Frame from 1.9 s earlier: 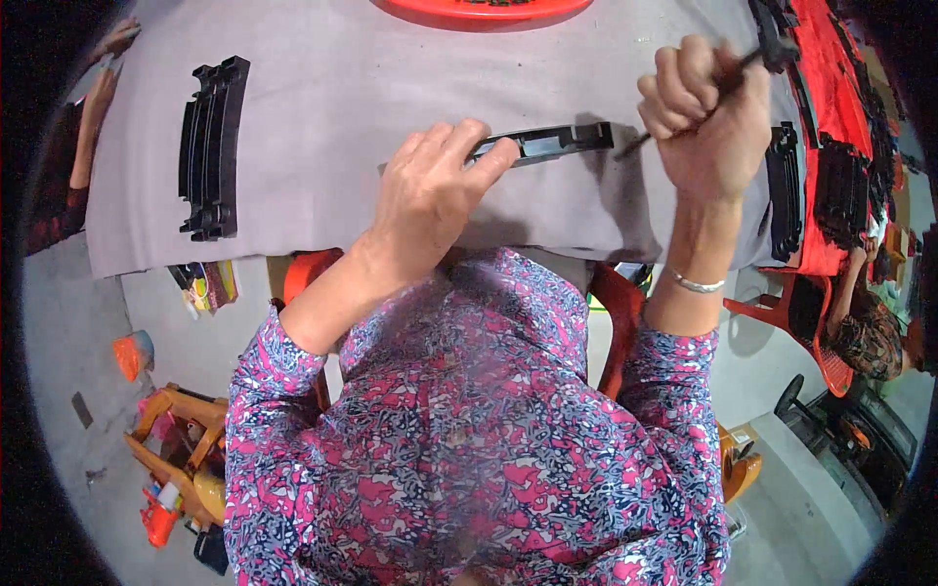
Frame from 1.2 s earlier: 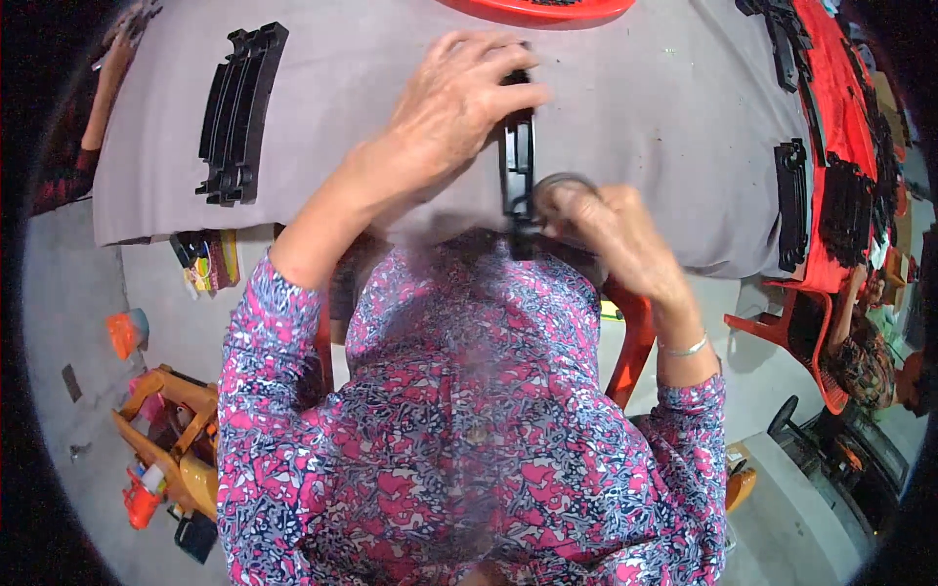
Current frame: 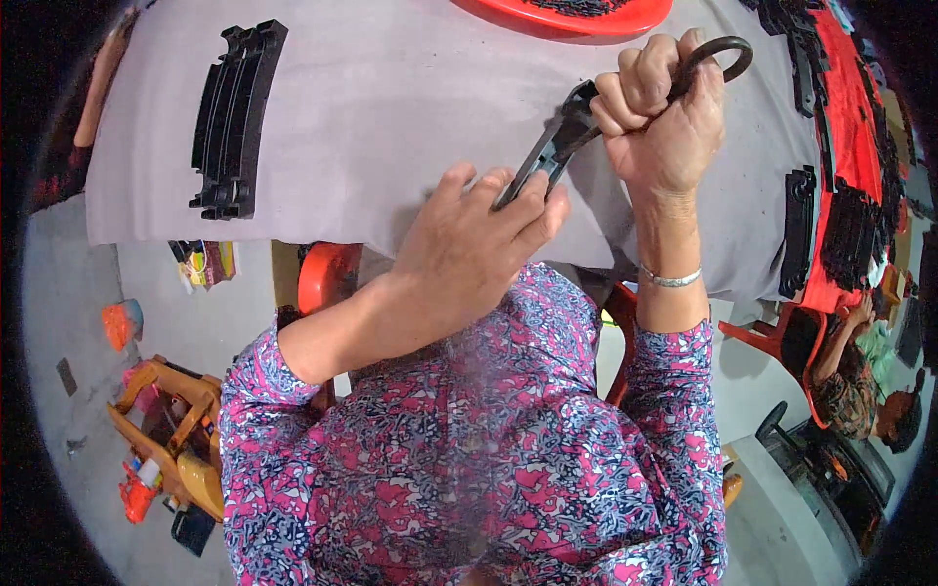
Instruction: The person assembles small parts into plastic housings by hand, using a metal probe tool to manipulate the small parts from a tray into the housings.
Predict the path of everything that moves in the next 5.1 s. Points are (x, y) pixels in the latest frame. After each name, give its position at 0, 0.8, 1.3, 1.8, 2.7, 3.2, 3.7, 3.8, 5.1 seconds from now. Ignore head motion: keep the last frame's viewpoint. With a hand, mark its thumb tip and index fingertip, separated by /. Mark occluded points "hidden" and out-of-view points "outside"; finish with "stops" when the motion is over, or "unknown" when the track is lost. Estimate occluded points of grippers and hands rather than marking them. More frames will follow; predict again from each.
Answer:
metal probe with loop handle: (691, 158) (656, 112) (652, 127) (657, 108) (650, 101) (639, 85) (697, 103) (695, 124) (648, 133)
left hand: (512, 243)/(560, 195) (521, 243)/(543, 211) (523, 243)/(547, 209) (522, 238)/(554, 209) (518, 239)/(547, 214) (520, 236)/(550, 213) (519, 229)/(546, 204) (523, 234)/(549, 203) (518, 245)/(511, 172)

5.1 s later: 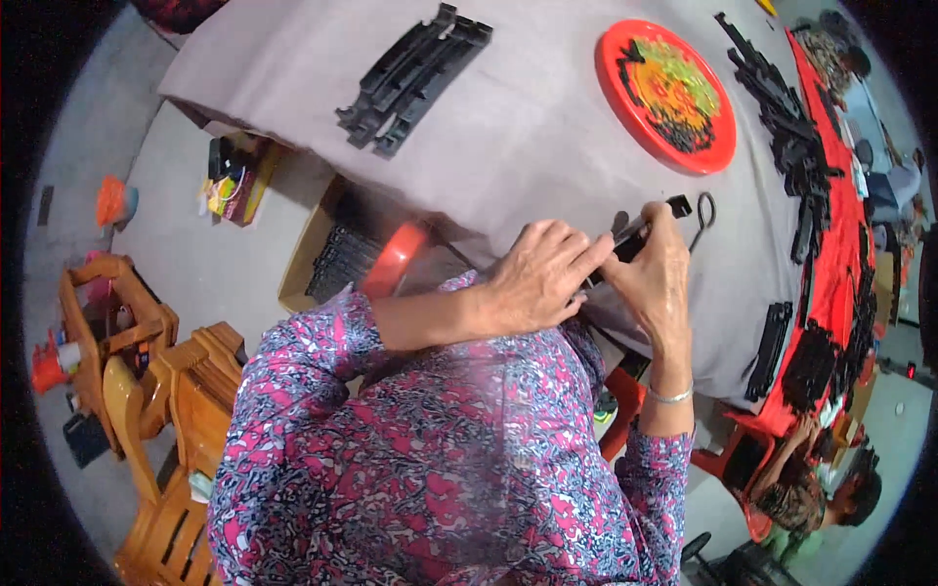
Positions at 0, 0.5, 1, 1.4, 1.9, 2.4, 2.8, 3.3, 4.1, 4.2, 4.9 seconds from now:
black plastic housing: (621, 249) (568, 140) (467, 108) (461, 106) (460, 101) (453, 102) hidden hidden hidden hidden hidden
stack of black plastic housings: (413, 79) (413, 79) (429, 80) (426, 83) (434, 79) (445, 84) (472, 77) (381, 89) (324, 276) (324, 284) (327, 284)
left hand: (578, 296)/(610, 235) (479, 218)/(474, 138) (378, 75)/(374, 61) (374, 81)/(377, 75) (397, 58)/(393, 40) (436, 80)/(425, 34) (452, 79)/(448, 48) (352, 77)/(332, 55) (336, 293)/(325, 296) (342, 293)/(333, 301) (351, 295)/(315, 309)
right hand: (608, 244)/(644, 216) (555, 139)/(581, 103) (457, 103)/(481, 67) (452, 96)/(481, 61) (476, 96)/(482, 57) (477, 88)/(485, 49) (541, 119)/(541, 106) (548, 112)/(549, 101) (560, 110)/(560, 99) (565, 112)/(565, 101) (569, 114)/(573, 104)

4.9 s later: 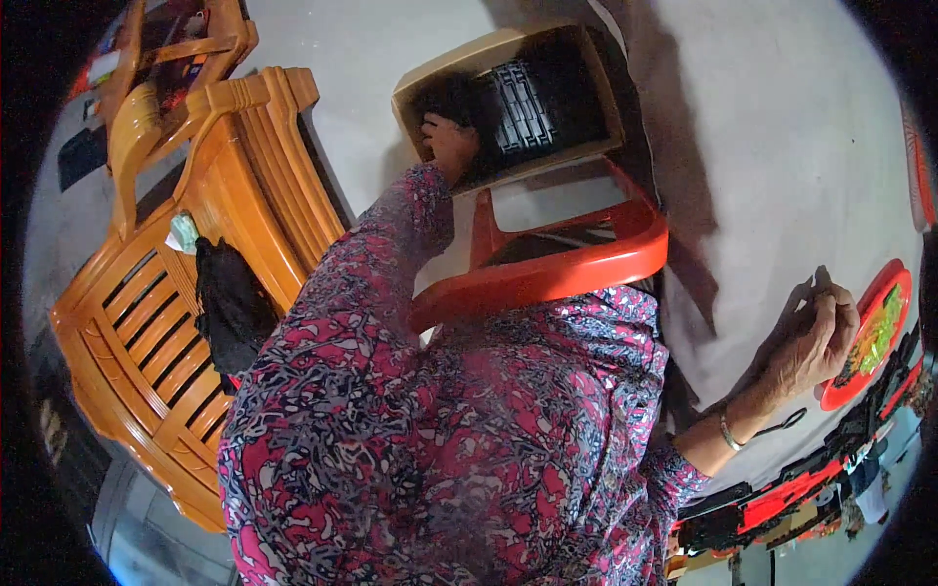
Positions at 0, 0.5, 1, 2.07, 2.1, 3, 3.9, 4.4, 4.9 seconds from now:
stack of black plastic housings: (451, 103) (446, 106) (453, 108) (470, 106) (470, 106) hidden hidden hidden hidden
left hand: (469, 130)/(421, 118) (466, 126)/(414, 119) (465, 126)/(412, 120) (461, 138)/(448, 121) (460, 138)/(449, 124) (703, 74)/(702, 73) (765, 308)/(757, 299) (760, 285)/(752, 284) (757, 279)/(751, 279)
right hand: (826, 293)/(833, 284) (823, 302)/(829, 293) (822, 315)/(830, 309) (822, 296)/(824, 290) (822, 291)/(823, 286) (739, 393)/(738, 400) (743, 378)/(739, 386) (787, 414)/(794, 431) (792, 436)/(788, 444)

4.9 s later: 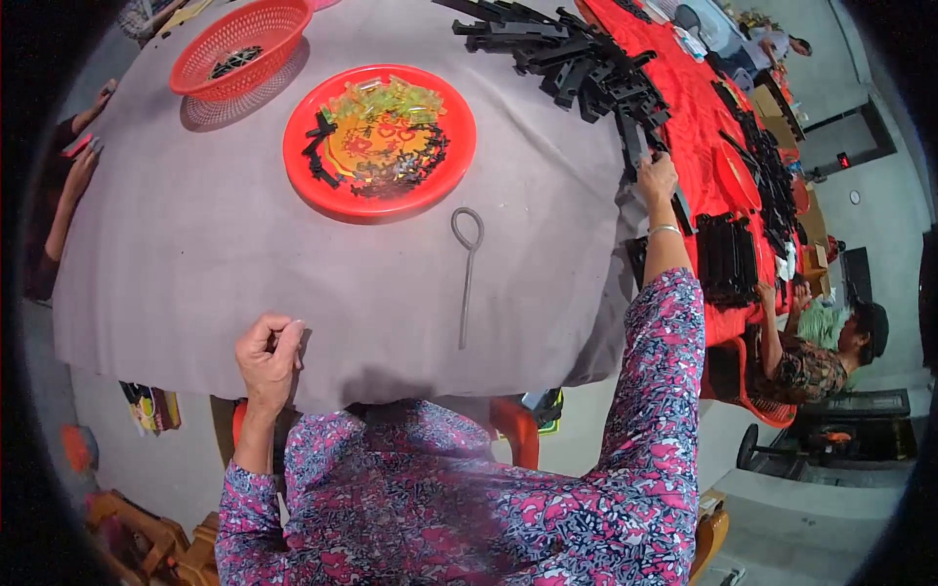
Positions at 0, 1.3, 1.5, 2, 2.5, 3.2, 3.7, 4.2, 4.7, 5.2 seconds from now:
black plastic housing: (633, 144) (374, 283) (378, 283) (385, 287) (367, 310) (374, 311) (383, 318) (386, 317) (390, 313) (392, 310)
small green translucent vial: hidden hidden hidden hidden hidden hidden (424, 120) (411, 132) (439, 157) (382, 316)
left hand: (295, 322)/(294, 331) (338, 312)/(314, 254) (341, 308)/(333, 270) (336, 309)/(330, 280) (341, 325)/(338, 295) (345, 324)/(342, 298) (355, 338)/(349, 309) stops
right hand: (639, 154)/(653, 157) (423, 299)/(406, 275) (432, 295)/(420, 276) (436, 300)/(433, 268) (445, 218)/(446, 195) (448, 120)/(446, 107) (426, 130)/(424, 115) (417, 125)/(429, 120) (438, 162)/(446, 160) (400, 319)/(396, 305)

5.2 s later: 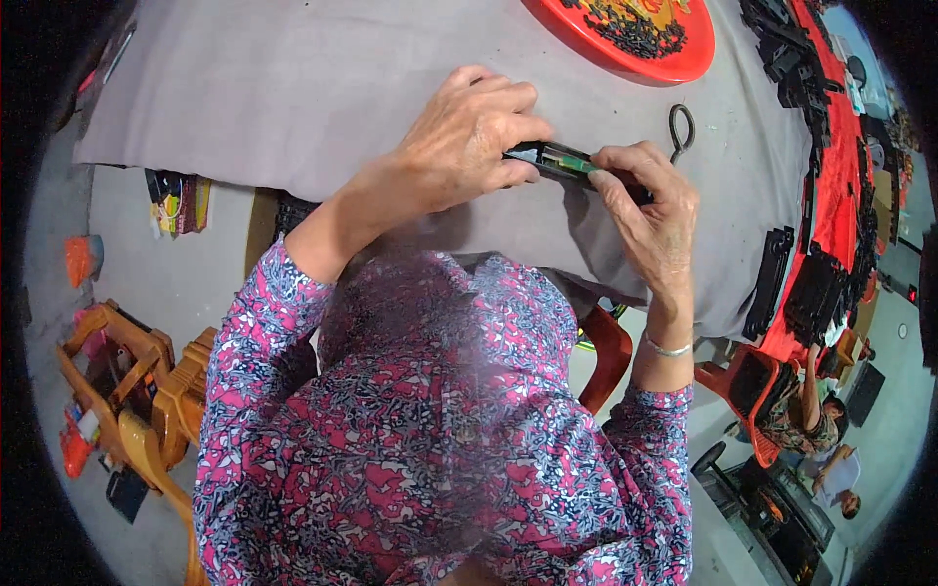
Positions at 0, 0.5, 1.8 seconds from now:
small green translucent vial: (577, 166) (563, 151) (565, 156)
left hand: (529, 173)/(541, 135) (543, 167)/(550, 136) (548, 148)/(547, 136)
right hand: (598, 179)/(602, 162) (583, 169)/(588, 160) (577, 192)/(582, 168)

